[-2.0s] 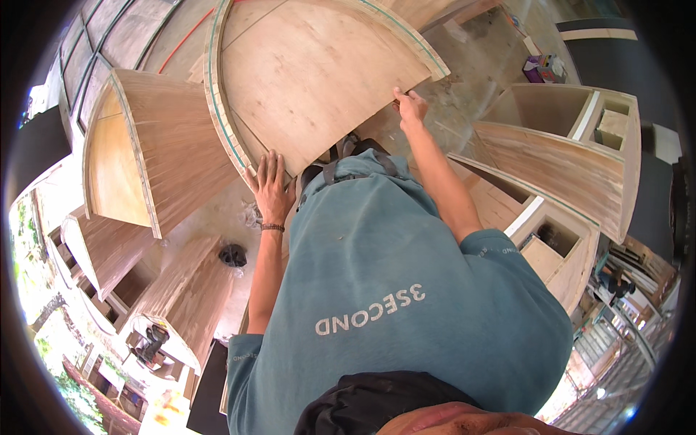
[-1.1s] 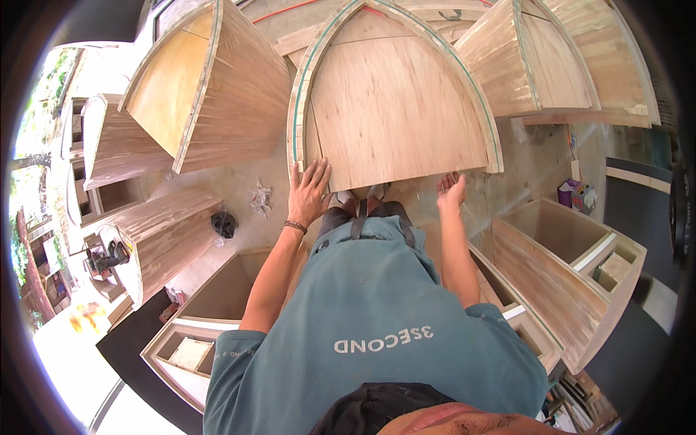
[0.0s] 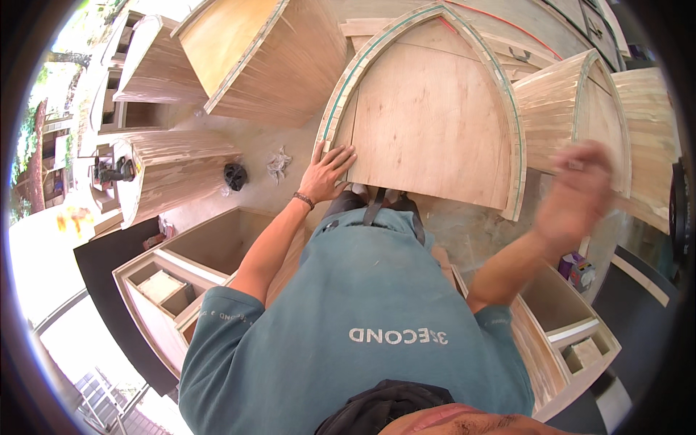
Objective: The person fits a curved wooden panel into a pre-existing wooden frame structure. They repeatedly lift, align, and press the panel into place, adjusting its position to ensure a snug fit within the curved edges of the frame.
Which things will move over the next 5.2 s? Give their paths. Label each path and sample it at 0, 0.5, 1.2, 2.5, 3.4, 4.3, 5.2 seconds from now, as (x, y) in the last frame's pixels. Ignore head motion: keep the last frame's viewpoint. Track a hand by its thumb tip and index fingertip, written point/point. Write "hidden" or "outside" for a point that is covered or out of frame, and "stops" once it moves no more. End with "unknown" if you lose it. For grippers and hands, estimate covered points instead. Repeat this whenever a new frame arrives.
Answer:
green pencil: hidden hidden (608, 295) (370, 268) (346, 297) (422, 329) (540, 306)
left hand: (347, 184)/(355, 155) (377, 189)/(380, 146) (386, 190)/(398, 144) (359, 119)/(355, 88) (357, 120)/(354, 86) (460, 143)/(455, 114) (584, 180)/(596, 165)
right hand: (581, 178)/(563, 160) (583, 372)/(596, 348) (593, 291)/(609, 280) (364, 258)/(368, 248) (327, 306)/(341, 284) (406, 331)/(423, 320) (528, 310)/(540, 297)

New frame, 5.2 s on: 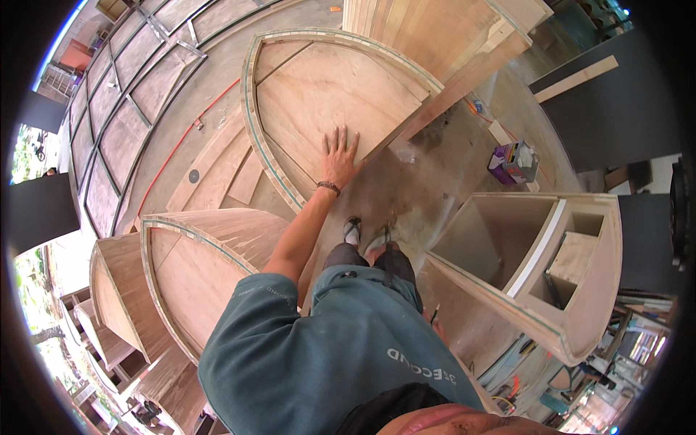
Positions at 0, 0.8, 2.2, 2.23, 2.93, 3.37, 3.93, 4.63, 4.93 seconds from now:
plywood panel with angled corners: (337, 100) (337, 100) (324, 106) (324, 106) (324, 110) (331, 115) (323, 109) stops
green pencil: (434, 315) (466, 171) (410, 124) (409, 124) hidden hidden hidden (420, 118) (420, 121)
left hand: (364, 160)/(357, 132) (349, 158)/(337, 150) (319, 199)/(321, 200) (319, 198)/(321, 199) (329, 187)/(333, 190) (338, 195)/(345, 197) (329, 187)/(340, 186) (323, 187)/(334, 189) (323, 186)/(332, 190)
right hand: (418, 333)/(425, 310) (470, 172)/(461, 159) (404, 114)/(406, 116) (404, 114)/(407, 116) (411, 109)/(412, 113) (421, 118)/(422, 122) (413, 112)/(413, 113) stops

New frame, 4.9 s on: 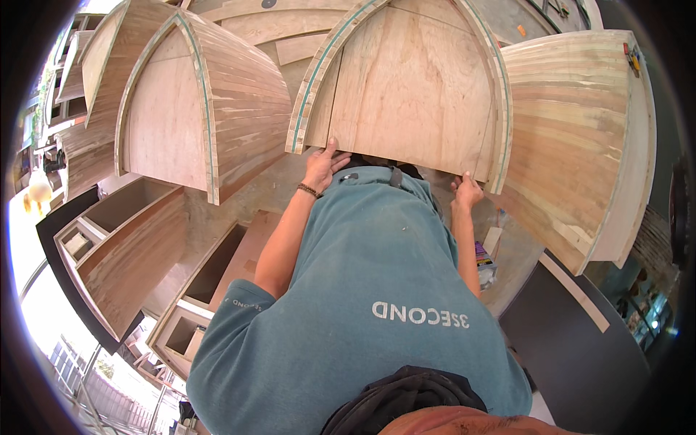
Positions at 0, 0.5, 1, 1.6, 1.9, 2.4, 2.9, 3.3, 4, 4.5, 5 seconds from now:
left hand: (333, 138)/(338, 145) (334, 138)/(338, 147) (338, 144)/(330, 158) (356, 79)/(347, 53) (340, 53)/(320, 32) (341, 51)/(321, 35) (340, 49)/(322, 30) (354, 77)/(346, 43) (331, 143)/(365, 120) (323, 144)/(349, 113) (314, 138)/(340, 111)

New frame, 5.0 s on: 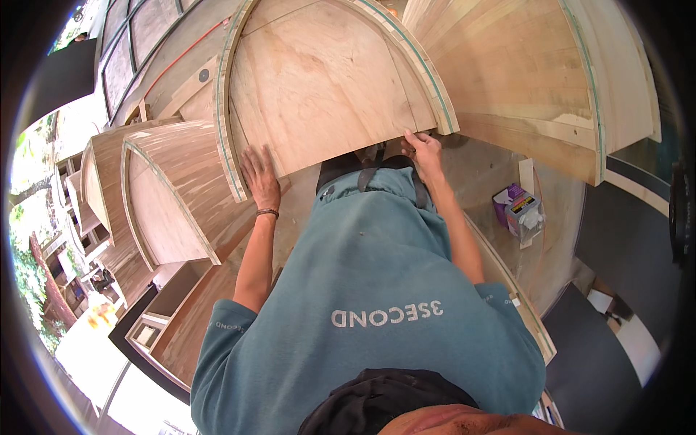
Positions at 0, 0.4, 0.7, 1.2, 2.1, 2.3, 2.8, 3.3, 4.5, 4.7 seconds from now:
green pencil: (424, 137) (422, 136) (422, 136) (423, 137) (424, 136) (422, 137) (423, 137) hidden (421, 38) (419, 39)
right hand: (407, 131)/(404, 136) (406, 131)/(402, 136) (406, 130)/(402, 138) (406, 130)/(402, 139) (407, 130)/(403, 138) (407, 131)/(402, 139) (407, 131)/(404, 139) (412, 141)/(410, 142) (382, 53)/(412, 22) (383, 53)/(412, 20)

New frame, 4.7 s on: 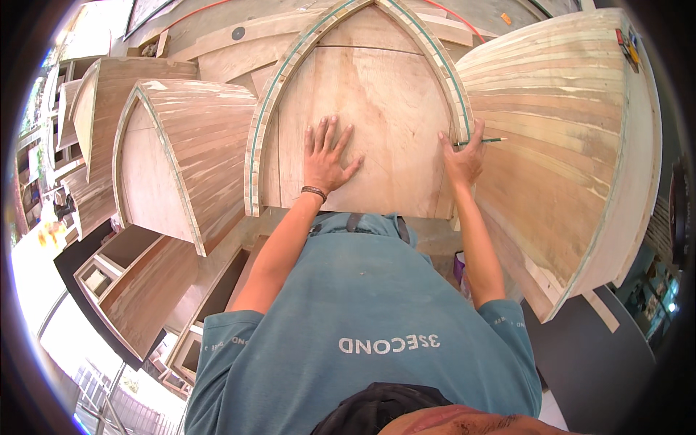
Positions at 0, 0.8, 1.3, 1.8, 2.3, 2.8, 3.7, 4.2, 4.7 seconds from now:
green pencil: (478, 141) (480, 142) (479, 138) (479, 138) (479, 137) (478, 139) (442, 237) (434, 212) (422, 220)
right hand: (441, 135)/(483, 120) (441, 136)/(482, 122) (440, 135)/(482, 120) (442, 136)/(481, 120) (442, 137)/(482, 119) (443, 137)/(481, 119) (440, 225)/(431, 226) (429, 201)/(425, 205) (424, 200)/(423, 213)

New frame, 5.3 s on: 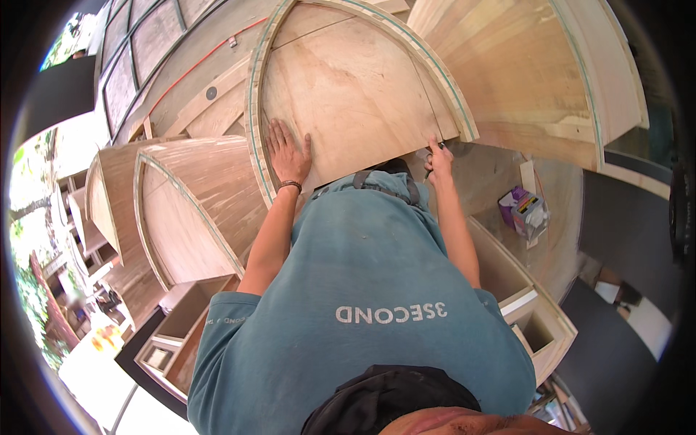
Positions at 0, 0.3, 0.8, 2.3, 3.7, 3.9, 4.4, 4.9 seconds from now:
green pencil: (437, 152) (444, 145) (439, 158) (451, 160) (358, 240) (347, 265) (223, 265) (200, 236)
left hand: (309, 136)/(280, 120) (312, 141)/(283, 127) (323, 167)/(302, 144) (358, 225)/(340, 232) (377, 273)/(384, 271) (367, 287)/(376, 282) (378, 287)/(383, 282) (327, 383)/(349, 388)
right hand: (432, 135)/(434, 145) (434, 134)/(436, 145) (426, 150)/(426, 157) (439, 165)/(443, 166) (358, 249)/(362, 240) (348, 275)/(350, 263) (228, 265)/(223, 268) (199, 241)/(194, 241)

